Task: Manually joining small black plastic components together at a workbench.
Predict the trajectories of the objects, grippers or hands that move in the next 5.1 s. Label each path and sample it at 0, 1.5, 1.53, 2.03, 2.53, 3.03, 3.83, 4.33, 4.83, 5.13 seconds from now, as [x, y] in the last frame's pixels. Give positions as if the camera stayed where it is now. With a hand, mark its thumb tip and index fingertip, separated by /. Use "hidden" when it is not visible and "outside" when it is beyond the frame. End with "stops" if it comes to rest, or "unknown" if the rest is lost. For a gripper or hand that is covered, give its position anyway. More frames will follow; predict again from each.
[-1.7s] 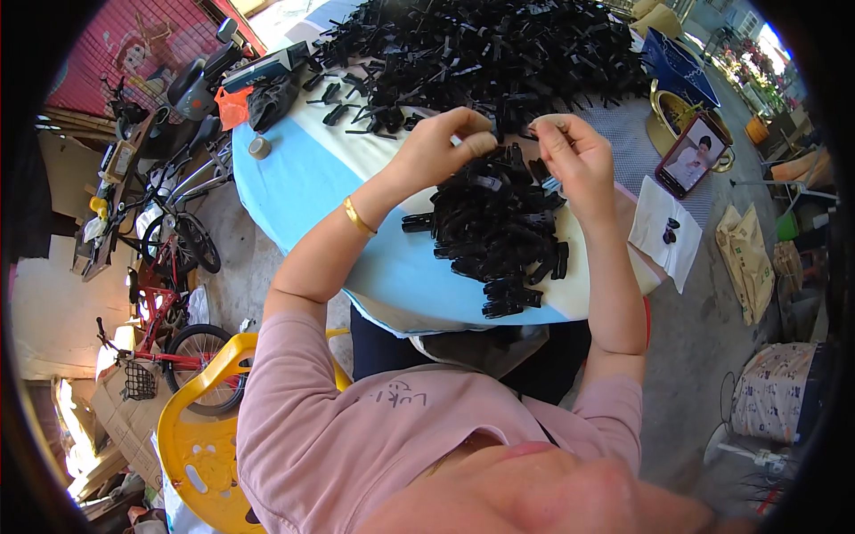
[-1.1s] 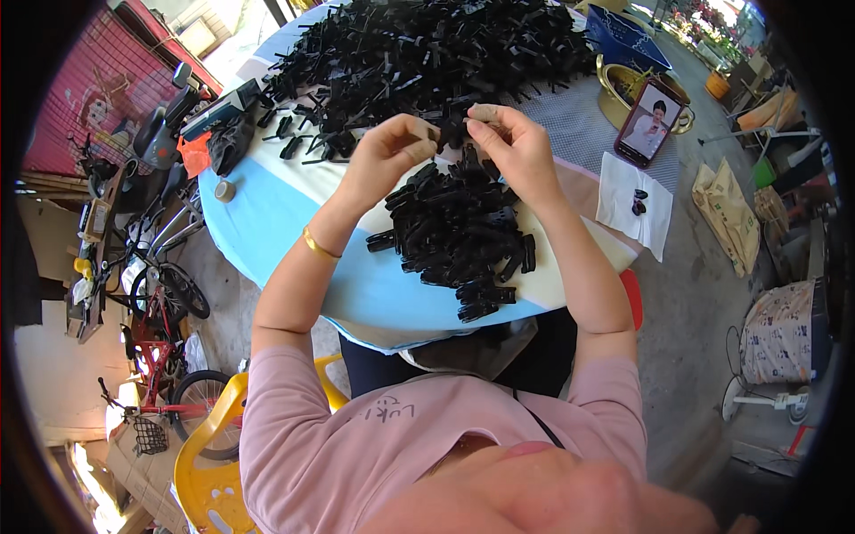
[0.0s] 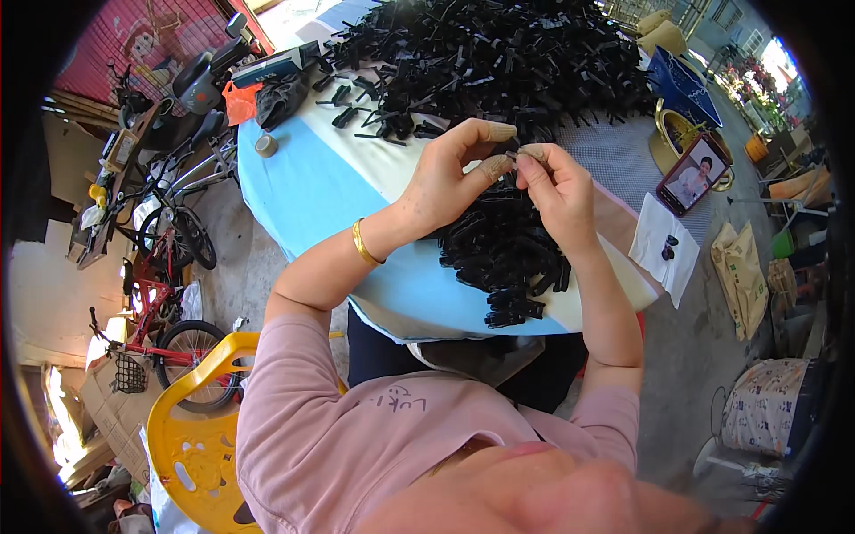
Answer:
small trimming tool with light blue handle: [524, 171] [533, 164] [532, 164] [526, 190] [525, 181] [552, 173] [526, 164] [535, 164] [524, 173] [522, 176]
black plastic clip: [508, 147] [509, 163] [508, 164] [496, 153] [496, 161] [498, 179] hidden hidden hidden hidden
left hand: [505, 164]/[505, 136] [516, 189]/[526, 150] [516, 188]/[524, 150] [506, 173]/[503, 141] [503, 179]/[504, 152] [499, 176]/[504, 130] [481, 152]/[484, 141] [505, 178]/[517, 126] [507, 166]/[511, 131] [501, 172]/[508, 140]
right hand: [522, 159]/[516, 158] [512, 168]/[523, 160] [512, 167]/[523, 158] [518, 164]/[506, 161] [516, 171]/[502, 170] [550, 142]/[537, 138] [513, 166]/[516, 149] [515, 166]/[527, 163] [522, 158]/[507, 152] [517, 162]/[505, 158]

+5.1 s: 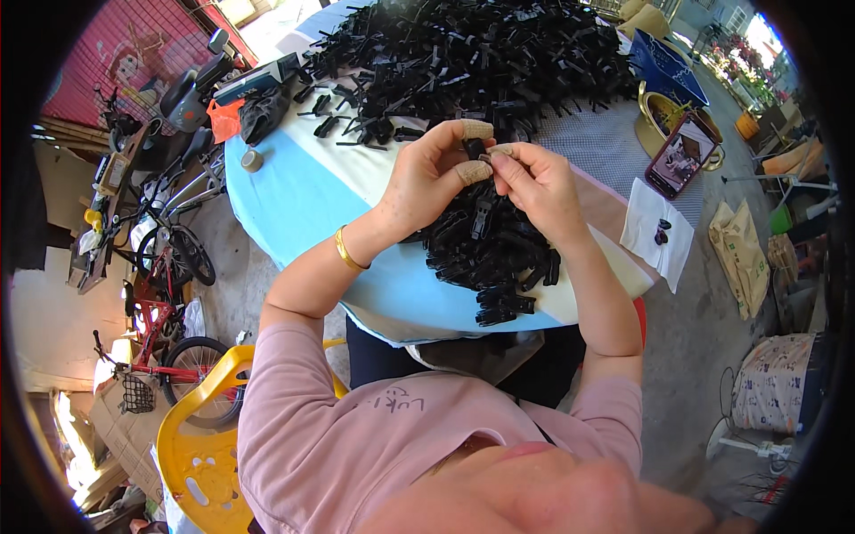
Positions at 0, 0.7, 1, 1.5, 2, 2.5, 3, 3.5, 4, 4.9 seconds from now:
small trimming tool with light blue handle: [502, 171] [502, 166] [539, 148] [522, 158] [505, 167] [522, 183] [523, 156] [498, 168] [522, 157] [510, 173]
black plastic clip: [473, 148] [465, 168] [492, 164] [488, 185] [485, 148] [485, 157] hidden hidden hidden hidden
black plastic clip: hidden hidden hidden hidden hidden hidden [461, 139] [474, 111] [496, 148] [488, 156]
left hand: [481, 169]/[486, 136] [481, 182]/[484, 127] [480, 183]/[487, 125] [483, 194]/[481, 189] [484, 168]/[484, 138] [486, 169]/[485, 137] [451, 139]/[468, 116] [472, 131]/[473, 102] [492, 175]/[501, 122] [483, 169]/[481, 144]
right hand: [496, 157]/[484, 155] [481, 175]/[490, 157] [514, 160]/[519, 150] [497, 188]/[494, 171] [498, 159]/[494, 160] [510, 150]/[503, 150] [505, 147]/[505, 145] [484, 171]/[488, 153] [495, 156]/[507, 147] [495, 159]/[488, 165]

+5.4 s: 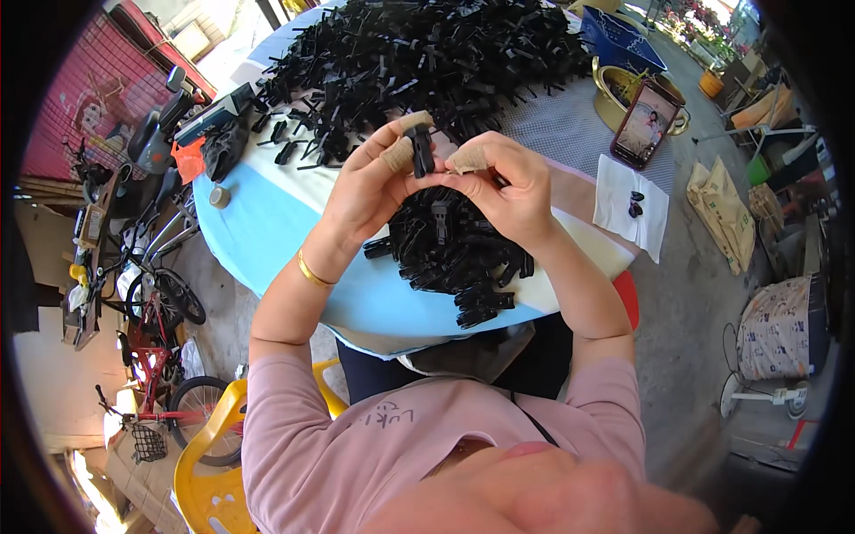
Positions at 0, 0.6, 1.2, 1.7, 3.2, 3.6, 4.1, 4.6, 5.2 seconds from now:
small trimming tool with light blue handle: [464, 171] [474, 184] [465, 173] [475, 155] [462, 164] [460, 167] [462, 150] [471, 152] [461, 171]
black plastic clip: hidden hidden hidden [405, 153] [435, 148] [432, 153] [420, 136] [440, 158] [425, 153]
left hand: [402, 139]/[424, 118] [443, 171]/[442, 134] [434, 175]/[431, 149] [399, 154]/[409, 132] [431, 167]/[432, 131] [434, 170]/[429, 145] [417, 146]/[415, 116] [438, 176]/[448, 139] [439, 170]/[436, 137]
right hand: [446, 178]/[458, 167] [457, 149]/[448, 154] [448, 162]/[437, 166] [464, 142]/[457, 140] [451, 155]/[445, 153] [449, 158]/[444, 161] [449, 156]/[450, 154] [450, 167]/[454, 154] [451, 161]/[440, 166]

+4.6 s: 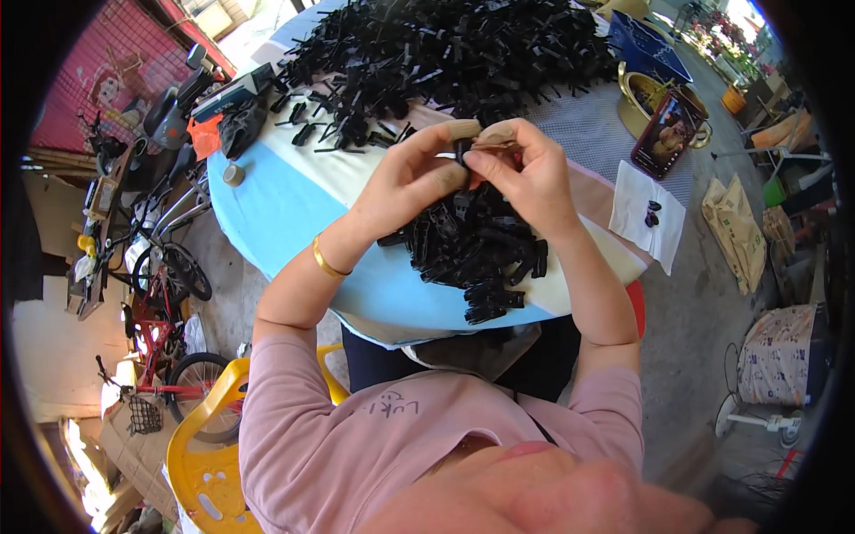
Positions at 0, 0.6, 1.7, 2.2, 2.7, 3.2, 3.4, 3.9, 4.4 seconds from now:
small trimming tool with light blue handle: [494, 147] [482, 166] [513, 162] [492, 149] [475, 166] [496, 147] [496, 162] [486, 160] [487, 157]
black plastic clip: hidden hidden hidden [418, 116] [458, 134] [469, 147] [466, 144] [455, 144] [455, 144]
left hand: [459, 169]/[472, 132] [461, 163]/[460, 129] [438, 150]/[439, 104] [420, 129]/[417, 98] [459, 149]/[461, 116] [469, 166]/[468, 126] [463, 162]/[465, 135] [459, 158]/[457, 134] [451, 146]/[452, 123]
right hand: [472, 161]/[477, 147] [473, 154]/[462, 158] [502, 129]/[490, 127] [475, 146]/[473, 140] [458, 169]/[464, 160] [484, 140]/[482, 134] [485, 141]/[481, 135] [474, 148]/[468, 149] [473, 148]/[471, 151]

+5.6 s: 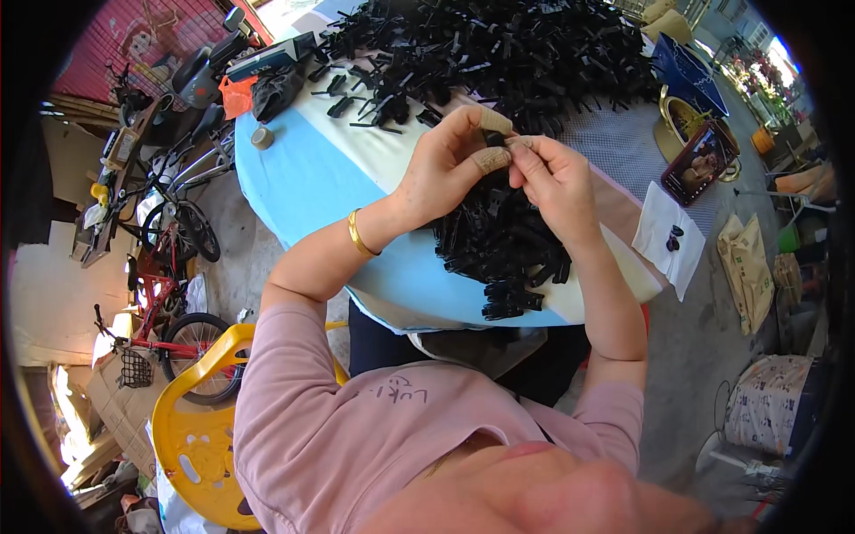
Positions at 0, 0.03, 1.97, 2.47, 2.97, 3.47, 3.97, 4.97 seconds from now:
small trimming tool with light blue handle: [525, 160] [525, 160] hidden [526, 155] [525, 160] hidden hidden [530, 179]
black plastic clip: hidden hidden [503, 160] [504, 133] [502, 136] [480, 104] [495, 144] [498, 135]
left hand: [505, 157]/[507, 128] [504, 158]/[506, 131] [493, 173]/[498, 151] [505, 152]/[502, 119] [502, 155]/[500, 128] [477, 117]/[487, 89] [482, 127]/[504, 114] [504, 159]/[507, 117]
right hand: [515, 148]/[504, 148] [513, 149]/[501, 150] [507, 165]/[500, 132] [517, 145]/[516, 140] [516, 151]/[508, 153] [515, 146]/[518, 142] [515, 170]/[521, 162] [521, 146]/[508, 140]

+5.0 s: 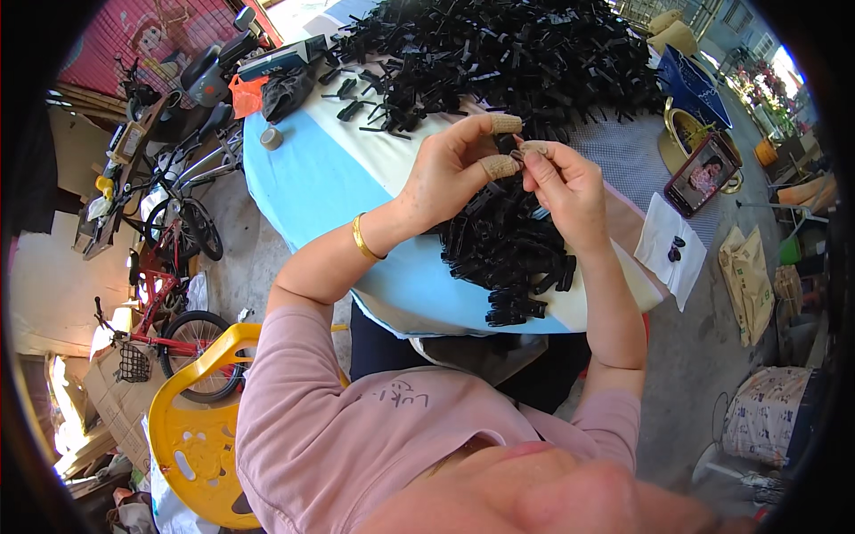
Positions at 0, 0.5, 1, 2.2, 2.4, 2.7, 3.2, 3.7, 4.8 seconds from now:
small trimming tool with light blue handle: [536, 187] [539, 191] [570, 144] [578, 139] [565, 169] [561, 168] [561, 168] [558, 181] [568, 175]
black plastic clip: hidden hidden [531, 134] [550, 139] [545, 129] [543, 127] [543, 121] [546, 134] [544, 127]
left hand: [511, 166]/[514, 125] [511, 168]/[518, 130] [516, 149]/[532, 132] [544, 161]/[556, 109] [539, 151]/[545, 96] [532, 140]/[545, 109] [537, 134]/[547, 110] [541, 136]/[551, 116] [552, 151]/[560, 118]
right hand: [528, 155]/[515, 148] [530, 154]/[519, 151] [563, 125]/[564, 121] [555, 129]/[567, 126] [565, 128]/[562, 127] [550, 134]/[553, 128] [558, 134]/[551, 133] [559, 139]/[548, 141] [571, 132]/[561, 133]

